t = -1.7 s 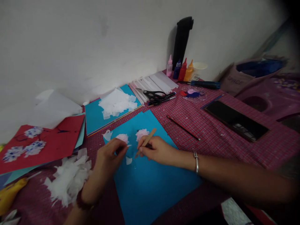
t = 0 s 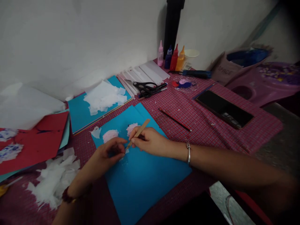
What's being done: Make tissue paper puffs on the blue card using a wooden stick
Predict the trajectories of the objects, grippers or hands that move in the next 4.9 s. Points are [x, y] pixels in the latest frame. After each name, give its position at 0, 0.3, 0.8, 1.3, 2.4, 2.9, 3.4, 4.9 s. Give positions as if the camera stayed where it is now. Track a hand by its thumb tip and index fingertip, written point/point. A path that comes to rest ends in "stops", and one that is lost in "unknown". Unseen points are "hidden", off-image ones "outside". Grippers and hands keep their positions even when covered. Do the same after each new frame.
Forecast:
wooden craft stick: [138, 133] [137, 136] [137, 137] [136, 139] [132, 145] [132, 144] [136, 137] [146, 142]
small white tissue square: [127, 150] [127, 151] [127, 154] [125, 156] [122, 157] stops
small white tissue square: [96, 132] [96, 132] [96, 132] [96, 132] [96, 132] [97, 133] [107, 138] [123, 143]
left hand: [123, 153]/[126, 144] [123, 154]/[127, 147] [124, 153]/[127, 148] [123, 152]/[127, 149] [69, 135]/[74, 138] [96, 134]/[92, 136] [97, 140]/[98, 143] [125, 146]/[122, 148]
right hand: [133, 140]/[132, 141] [134, 142]/[132, 145] [132, 145]/[131, 147] [129, 147]/[129, 148] [126, 153]/[127, 154] [127, 151]/[126, 152] [122, 139]/[125, 142] [124, 145]/[130, 145]

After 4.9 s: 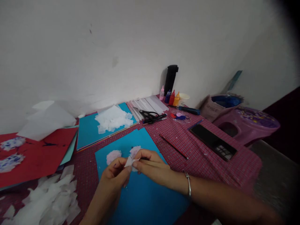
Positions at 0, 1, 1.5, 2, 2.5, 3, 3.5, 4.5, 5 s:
wooden craft stick: [151, 163] [151, 165] [152, 163] [153, 162] [139, 184] [137, 182] [139, 179] [119, 168] [104, 175]
small white tissue square: [130, 163] [131, 166] [132, 163] [131, 163] [91, 174] [108, 177] [113, 180] hidden hidden
left hand: [132, 166]/[128, 168] [132, 168]/[126, 164] [132, 166]/[123, 168] [130, 163]/[126, 165] [92, 174]/[86, 176] [105, 185]/[105, 186] [112, 189]/[113, 194] [119, 191]/[121, 191] [110, 189]/[110, 184]
right hand: [133, 164]/[136, 165] [132, 165]/[137, 167] [134, 163]/[138, 165] [135, 163]/[138, 164] [135, 191]/[130, 198] [134, 184]/[127, 191] [135, 180]/[130, 187] [115, 178]/[118, 183] [108, 183]/[112, 184]

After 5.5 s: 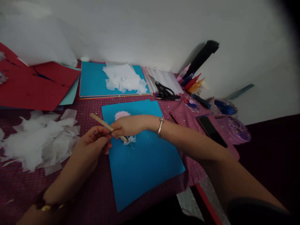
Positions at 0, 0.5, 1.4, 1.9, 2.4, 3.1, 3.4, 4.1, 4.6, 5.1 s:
wooden craft stick: [109, 127] [140, 124] [147, 123] [144, 123] [154, 131] [153, 132] [153, 133] [155, 132] [154, 132] [153, 135]
small white tissue square: hidden hidden hidden hidden hidden [64, 122] [54, 117] [88, 167] [88, 165] [77, 167]
left hand: [111, 139]/[108, 134] [114, 138]/[112, 136] [120, 142]/[125, 143] [120, 144]/[128, 143] [86, 173]/[85, 183] [66, 124]/[63, 122] [56, 120]/[52, 128] [86, 176]/[85, 164] [83, 170]/[84, 170] [81, 168]/[77, 162]
right hand: [113, 134]/[117, 138] [134, 130]/[133, 135] [140, 128]/[139, 133] [137, 129]/[135, 133] [147, 136]/[144, 141] [147, 138]/[145, 142] [146, 139]/[145, 143] [147, 139]/[145, 144] [147, 138]/[144, 142] [144, 140]/[142, 142]

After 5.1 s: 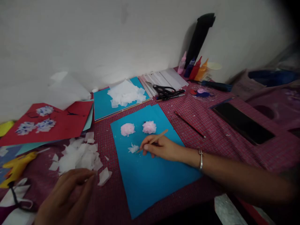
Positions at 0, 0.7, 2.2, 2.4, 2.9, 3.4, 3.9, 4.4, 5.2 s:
wooden craft stick: [153, 141] [162, 132] [152, 145] [160, 142] [154, 147] [161, 144] [153, 158] [154, 150] [163, 140]
small white tissue square: [90, 178] [142, 151] [135, 148] stops
left hand: [95, 179]/[93, 174] [138, 148]/[135, 151] [124, 151]/[127, 149] [124, 151]/[126, 149] [130, 155]/[131, 156] [105, 149]/[104, 149] [108, 151]/[108, 152] [106, 151]/[105, 153] [105, 179]/[102, 180]
right hand: [143, 148]/[143, 151] [153, 136]/[152, 140] [147, 146]/[141, 150] [149, 144]/[145, 149] [149, 147]/[143, 152] [150, 148]/[146, 153] [147, 159]/[142, 162] [150, 151]/[145, 155] [149, 142]/[150, 148]

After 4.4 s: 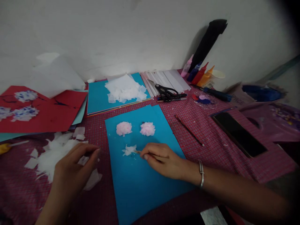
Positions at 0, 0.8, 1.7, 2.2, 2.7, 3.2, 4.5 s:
wooden craft stick: [152, 156] [163, 146] [163, 149] [146, 162] [146, 156] [149, 149] [115, 142]
small white tissue square: [94, 179] [92, 178] [115, 155] [119, 156] [117, 157] [128, 150] hidden
left hand: [98, 153]/[97, 154] [93, 184]/[90, 184] [117, 160]/[115, 168] [120, 163]/[120, 164] [120, 161]/[119, 163] [126, 158]/[125, 158] [121, 156]/[119, 153]
right hand: [147, 156]/[141, 160] [148, 146]/[148, 152] [149, 150]/[147, 155] [138, 162]/[133, 167] [140, 156]/[134, 159] [142, 152]/[137, 152] [124, 150]/[122, 149]

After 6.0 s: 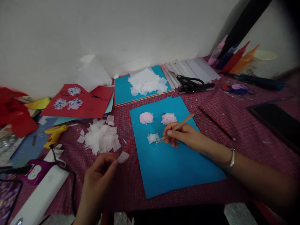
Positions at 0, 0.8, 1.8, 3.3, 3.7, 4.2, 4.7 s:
wooden craft stick: [175, 128] [174, 132] [181, 142] [184, 132] [179, 134] [181, 132] [178, 137]
small white tissue square: [123, 157] [123, 151] [154, 138] [158, 157] [158, 156] [159, 143] [158, 142]
left hand: [118, 160]/[117, 164] [125, 154]/[125, 155] [158, 141]/[152, 132] [157, 153]/[152, 159] [157, 153]/[152, 158] [159, 142]/[154, 146] [157, 136]/[151, 140]
right hand: [166, 132]/[165, 135] [164, 136]/[164, 139] [166, 143]/[169, 139] [176, 133]/[172, 137] [174, 135]/[169, 139] [177, 133]/[172, 136] [175, 139]/[170, 143]

